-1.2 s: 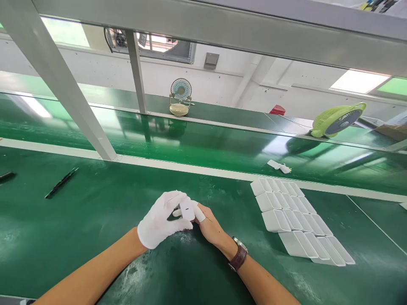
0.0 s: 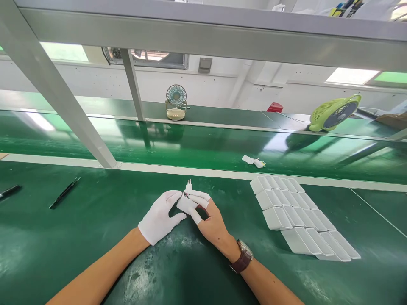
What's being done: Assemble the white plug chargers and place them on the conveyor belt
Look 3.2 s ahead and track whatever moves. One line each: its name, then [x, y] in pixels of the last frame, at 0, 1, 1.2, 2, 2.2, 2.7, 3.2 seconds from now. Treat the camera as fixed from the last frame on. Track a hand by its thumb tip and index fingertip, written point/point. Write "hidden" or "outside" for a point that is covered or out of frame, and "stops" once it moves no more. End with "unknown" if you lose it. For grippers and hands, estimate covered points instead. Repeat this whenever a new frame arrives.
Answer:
white plug charger: [186, 202] [191, 206] [190, 207] [189, 207] [189, 205] [171, 185] [152, 144]
left hand: [181, 209]/[183, 192] [185, 211]/[184, 193] [186, 212]/[185, 194] [185, 211]/[186, 195] [181, 208]/[180, 191] [171, 186]/[169, 179] [164, 153]/[158, 148]
right hand: [190, 206]/[186, 194] [194, 198]/[187, 192] [194, 199]/[186, 194] [193, 199]/[183, 198] [191, 204]/[187, 194] [192, 216]/[185, 201] [186, 231]/[181, 221]

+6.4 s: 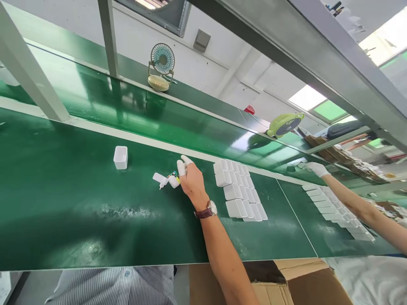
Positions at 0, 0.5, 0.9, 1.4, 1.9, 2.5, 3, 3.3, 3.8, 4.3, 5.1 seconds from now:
white charger housing: [121, 158] [121, 158] [120, 154] [139, 161] [138, 166] [142, 173] [142, 173] stops
circuit board with white plug cap: [169, 180] [170, 183] [170, 183] [168, 176] [165, 176] [163, 168] [154, 174] stops
right hand: [179, 162]/[179, 159] [202, 179]/[189, 192] unknown

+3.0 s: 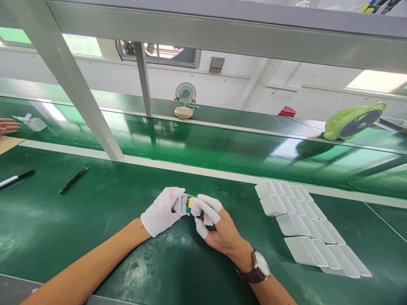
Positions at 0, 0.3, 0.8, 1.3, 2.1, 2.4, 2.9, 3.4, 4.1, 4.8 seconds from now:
circuit board with white plug cap: [193, 207] [193, 206] [191, 207] [190, 205] [190, 207] [186, 208] [190, 207] [181, 198] [181, 199] [177, 197]
left hand: [182, 207]/[185, 190] [181, 205]/[186, 189] [183, 207]/[187, 192] [184, 208]/[187, 192] [184, 210]/[188, 194] [182, 209]/[186, 195] [184, 210]/[191, 195] [182, 201]/[186, 193] [182, 199]/[185, 192] [175, 199]/[180, 190]
right hand: [201, 217]/[196, 200] [200, 216]/[195, 200] [199, 216]/[192, 201] [198, 215]/[192, 199] [195, 215]/[193, 195] [193, 219]/[189, 203] [193, 218]/[193, 199] [195, 212]/[189, 200] [191, 212]/[182, 202] [187, 205]/[179, 194]

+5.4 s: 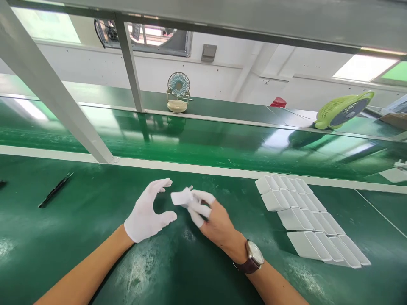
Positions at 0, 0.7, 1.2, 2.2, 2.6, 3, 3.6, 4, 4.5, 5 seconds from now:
white charger housing: [187, 200] [188, 221] [200, 244] [187, 225] [196, 224] [200, 222] [196, 212] [202, 221] [219, 233] [166, 155]
circuit board with white plug cap: [182, 197] [183, 213] [192, 219] [174, 204] [197, 199] [200, 199] [195, 203] [195, 213] [215, 225] [161, 149]
left hand: [170, 208]/[170, 180] [172, 198]/[176, 194] [187, 216]/[185, 190] [188, 219]/[187, 195] [185, 212]/[187, 196] [186, 211]/[188, 196] [182, 206]/[182, 198] [184, 212]/[186, 204] [189, 213]/[184, 202] [161, 151]/[155, 148]
right hand: [194, 206]/[184, 198] [191, 209]/[181, 196] [196, 202]/[186, 197] [189, 205]/[178, 204] [192, 205]/[188, 205] [193, 206]/[186, 202] [192, 210]/[188, 199] [191, 213]/[183, 204] [191, 214]/[190, 201] [187, 223]/[185, 216]

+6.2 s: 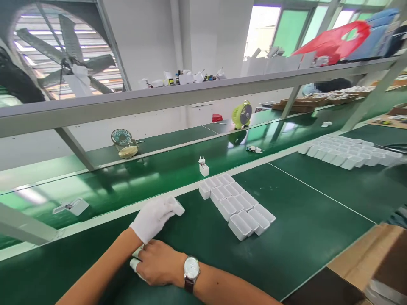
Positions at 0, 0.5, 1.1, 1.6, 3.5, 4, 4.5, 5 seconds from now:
white charger housing: [176, 207] [120, 228] [129, 230] [128, 234] [129, 239] [129, 234] [131, 234] [133, 240]
circuit board with white plug cap: [254, 149] [254, 149] [254, 149] [254, 149] hidden [139, 203] [144, 229] [145, 231]
left hand: [172, 211]/[178, 212] [122, 228]/[125, 230] [125, 234]/[127, 219] [122, 239]/[126, 215] [126, 243]/[130, 217] [125, 247]/[126, 216] [129, 249]/[127, 217] [130, 250]/[124, 227]
right hand: [136, 267]/[139, 265] [136, 267]/[134, 265] [138, 265]/[129, 263] [136, 264]/[132, 268] unknown

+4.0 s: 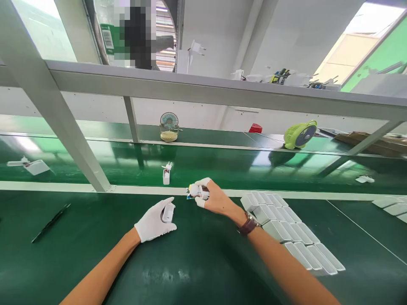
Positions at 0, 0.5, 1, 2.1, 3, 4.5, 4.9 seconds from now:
white charger housing: [168, 213] [169, 214] [170, 220] [172, 226] [175, 229] [181, 229] [180, 231]
circuit board with white plug cap: [195, 191] [190, 212] [191, 219] [187, 233] [186, 237] [173, 234] [172, 228]
left hand: [171, 225]/[173, 197] [174, 228]/[173, 198] [172, 229]/[170, 206] [171, 225]/[177, 209] [174, 226]/[181, 214] [173, 219]/[171, 218] [171, 219]/[174, 218]
right hand: [200, 197]/[193, 188] [196, 224]/[191, 207] [195, 227]/[192, 208] [193, 236]/[187, 215] [192, 237]/[185, 214] [188, 238]/[178, 231] [186, 238]/[176, 229]

